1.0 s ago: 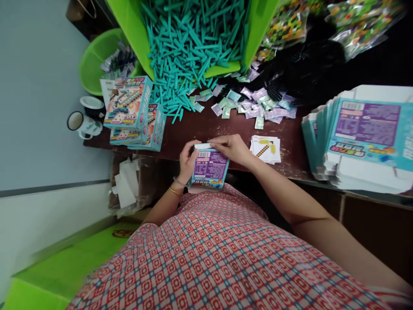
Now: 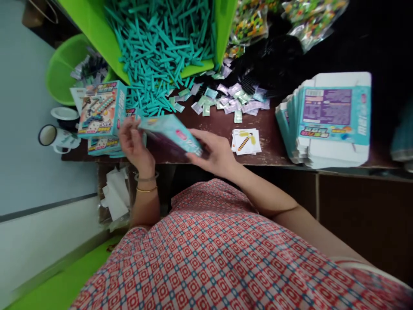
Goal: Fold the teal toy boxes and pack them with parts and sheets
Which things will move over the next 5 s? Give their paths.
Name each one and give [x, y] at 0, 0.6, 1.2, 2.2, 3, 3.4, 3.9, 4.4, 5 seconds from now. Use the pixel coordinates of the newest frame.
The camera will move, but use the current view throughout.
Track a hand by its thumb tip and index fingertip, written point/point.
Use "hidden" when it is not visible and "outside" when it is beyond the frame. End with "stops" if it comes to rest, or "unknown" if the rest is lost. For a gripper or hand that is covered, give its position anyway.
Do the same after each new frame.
teal toy box: [170, 138] [194, 123] [191, 129] [171, 137] [176, 142] stops
white instruction sheet: [247, 141] [248, 142] [218, 136] hidden hidden hidden hidden hidden hidden
clear bag of colorful beads: hidden hidden hidden hidden hidden outside [198, 124] [191, 130] [191, 127]
black pegboard: hidden hidden hidden hidden hidden hidden hidden [248, 73] [191, 125]
teal plastic sticks: hidden hidden hidden hidden [187, 59] [203, 127] hidden hidden hidden
left hand: [132, 133]/[132, 126] [206, 150]/[210, 137] [177, 137]/[186, 130] [158, 149]/[166, 135] [195, 152]/[189, 135] [211, 115]/[212, 112] [199, 115]/[204, 112] [193, 122]/[197, 119] [181, 113]/[194, 118]
right hand: [184, 152]/[180, 131] [251, 152]/[247, 150] [224, 140]/[215, 138] [185, 125]/[174, 128] [182, 69]/[180, 66] [270, 15]/[278, 8] [218, 102]/[209, 100] [247, 80]/[245, 70] [208, 131]/[194, 126]

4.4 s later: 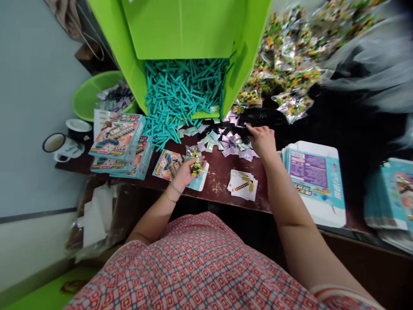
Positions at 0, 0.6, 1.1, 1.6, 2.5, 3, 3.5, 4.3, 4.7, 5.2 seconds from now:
teal toy box: [179, 170] [179, 170] [179, 170] [182, 162] [193, 198] [195, 199] [191, 179] [184, 170] stops
clear bag of colorful beads: [195, 164] [196, 163] [202, 165] [221, 155] hidden hidden hidden hidden hidden hidden
black pegboard: [248, 127] [197, 161] [208, 168] [235, 163] hidden hidden [188, 184] hidden hidden hidden
left hand: [198, 157]/[202, 155] [191, 149]/[201, 156] [203, 162]/[206, 159] [178, 166]/[184, 161] [177, 169]/[177, 161] [194, 194]/[181, 174] unknown
right hand: [248, 133]/[246, 125] [211, 170]/[199, 163] [209, 169]/[208, 165] [234, 169]/[232, 157] [189, 185]/[183, 175] [192, 184]/[190, 176] [209, 171]/[196, 159] [188, 170]/[179, 161] [187, 164]/[181, 159] [193, 170]/[186, 161]

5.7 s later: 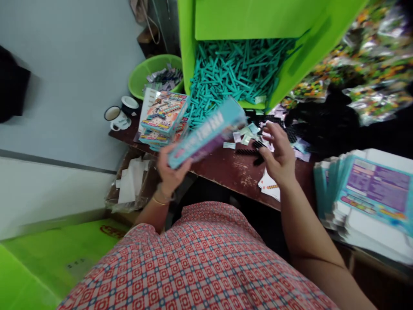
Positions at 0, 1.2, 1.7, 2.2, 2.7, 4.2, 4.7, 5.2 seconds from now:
teal toy box: [206, 135] [165, 104] stops
teal toy box: [378, 196] [237, 151] [237, 167] [227, 170] [223, 188] [231, 176] [216, 145] [210, 149]
small pale blue packet: [229, 146] [229, 146] [229, 146] [229, 146] [229, 146] [229, 146] [229, 151] [229, 156]
left hand: [191, 160]/[180, 149] [235, 162]/[229, 153] [235, 168]/[230, 162] [218, 162]/[208, 145] [210, 166]/[208, 158] [193, 158]/[196, 151] [231, 171]/[229, 153] [198, 149]/[198, 150]
right hand: [260, 149]/[264, 126] [241, 162]/[262, 143] [249, 154]/[253, 142] [235, 169]/[236, 159] [235, 172]/[236, 186] [231, 177]/[239, 152] [239, 144]/[232, 141] [215, 175]/[219, 158]

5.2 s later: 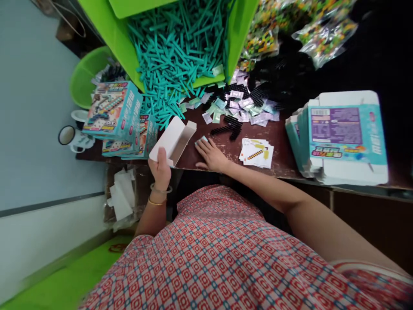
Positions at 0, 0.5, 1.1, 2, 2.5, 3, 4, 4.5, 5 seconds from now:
teal toy box: [173, 143] [195, 151] [198, 152] [195, 151] [184, 145] [184, 145] [184, 145] [184, 145] [179, 148]
white instruction sheet: [257, 153] [257, 153] [259, 154] [198, 159] hidden hidden hidden hidden hidden
clear bag of colorful beads: [325, 40] [325, 40] [325, 40] [325, 40] [320, 33] [263, 71] [169, 132] [176, 132] [215, 131]
black pegboard: hidden hidden hidden hidden [225, 127] [225, 127] [174, 142] [185, 144] [217, 133]
teal plastic sticks: hidden hidden hidden hidden hidden hidden [176, 114] [186, 135] [216, 140]
small pale blue packet: [204, 140] [195, 164] hidden hidden hidden hidden hidden hidden hidden
left hand: [162, 147]/[167, 146] [184, 158]/[187, 160] [188, 156]/[191, 154] [183, 155]/[190, 153] [209, 160]/[207, 146] unknown
right hand: [195, 163]/[195, 145] [211, 168]/[198, 166] [264, 160]/[261, 161] [208, 169]/[200, 162] [330, 31]/[322, 39] [257, 99]/[257, 93] [178, 112]/[179, 113] [185, 138]/[193, 140] [218, 125]/[224, 120]

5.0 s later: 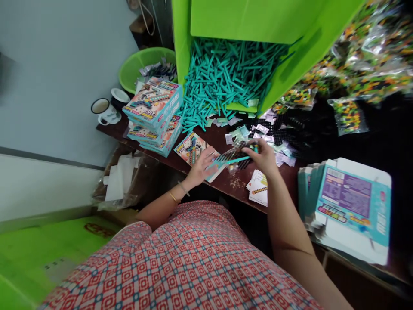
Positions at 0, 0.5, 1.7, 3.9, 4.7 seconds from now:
teal toy box: [199, 155] [218, 176] [218, 140] [150, 89] [149, 89]
teal toy box: [354, 203] [354, 203] [354, 203] [355, 203] [232, 147]
clear bag of colorful beads: [237, 152] [232, 159] hidden hidden hidden
black pegboard: [234, 154] [220, 153] hidden hidden hidden
left hand: [220, 168]/[218, 151] [212, 144]/[210, 152] [204, 138]/[207, 137] [155, 123]/[143, 102] [229, 153]/[224, 147]
right hand: [242, 148]/[248, 146] [227, 163]/[228, 147] [240, 133]/[229, 123] [303, 190]/[325, 184] [243, 159]/[257, 147]

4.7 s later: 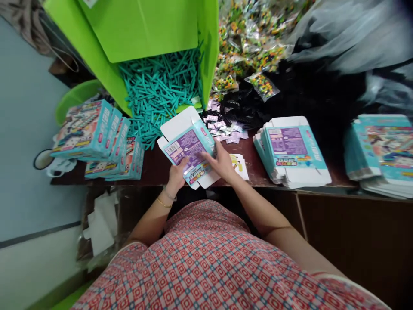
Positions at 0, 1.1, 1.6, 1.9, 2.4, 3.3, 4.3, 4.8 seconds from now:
teal toy box: [189, 148] [176, 177] [177, 188] [176, 192] [179, 190] [185, 187] [183, 180] [171, 168]
left hand: [187, 155]/[184, 151] [170, 163]/[167, 158] [168, 172]/[173, 167] [166, 176]/[166, 162] [168, 174]/[171, 164] [185, 179]/[168, 160] [161, 171]/[157, 164] [194, 187]/[188, 167]
right hand: [202, 154]/[210, 140] [190, 167]/[190, 158] [178, 164]/[176, 164] [175, 171]/[172, 174] [179, 167]/[175, 168] [186, 167]/[185, 167] [195, 178]/[192, 165] [189, 146]/[186, 140]

